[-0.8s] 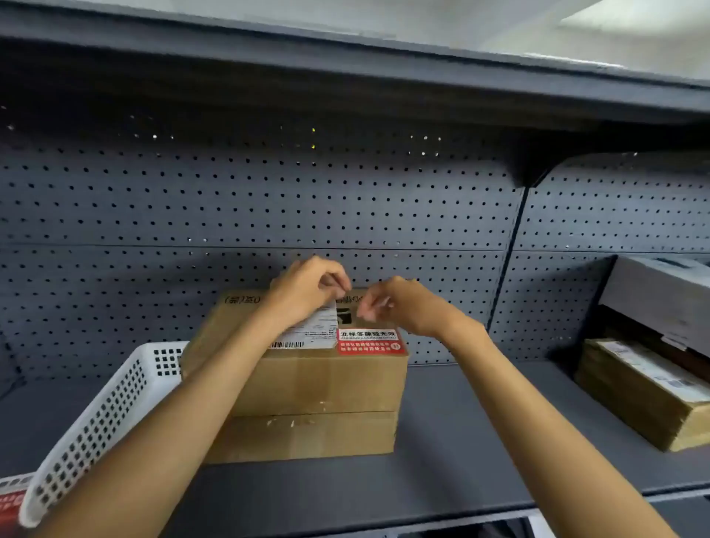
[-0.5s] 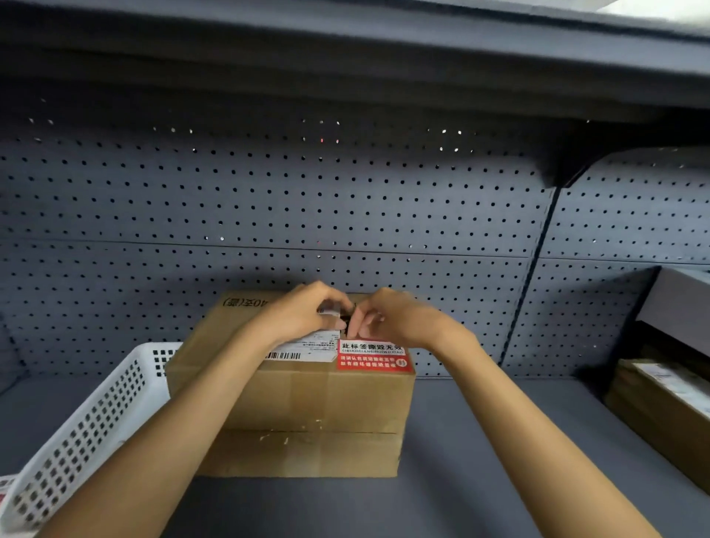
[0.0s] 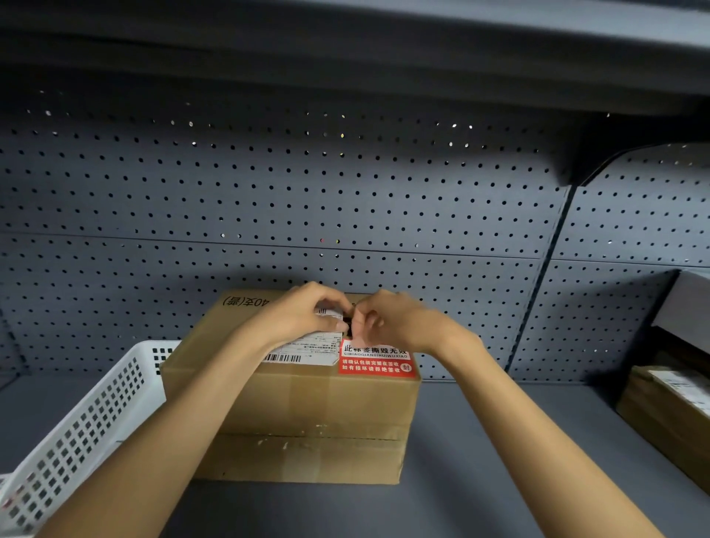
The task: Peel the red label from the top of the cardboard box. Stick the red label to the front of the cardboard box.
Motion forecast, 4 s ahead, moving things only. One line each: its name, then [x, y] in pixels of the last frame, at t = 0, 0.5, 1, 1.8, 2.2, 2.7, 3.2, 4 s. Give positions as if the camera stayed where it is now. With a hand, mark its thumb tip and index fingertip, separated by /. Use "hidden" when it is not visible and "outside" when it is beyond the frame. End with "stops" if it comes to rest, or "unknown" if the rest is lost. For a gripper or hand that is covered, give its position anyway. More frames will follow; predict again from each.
red and white label: [377, 359] [377, 354] [377, 331] [274, 449] [288, 466] [298, 445] stops
left hand: [352, 332]/[357, 322] [346, 329]/[357, 320] [348, 327]/[355, 319] [249, 418]/[249, 423] [265, 442]/[262, 448] [278, 428]/[268, 439] [282, 432]/[268, 434] [264, 423]/[235, 443]
right hand: [364, 333]/[354, 340] [363, 324]/[356, 333] [361, 304]/[364, 305] [295, 438]/[301, 419] [306, 451]/[320, 439] [320, 431]/[336, 441] [314, 430]/[353, 442] [338, 424]/[367, 450]

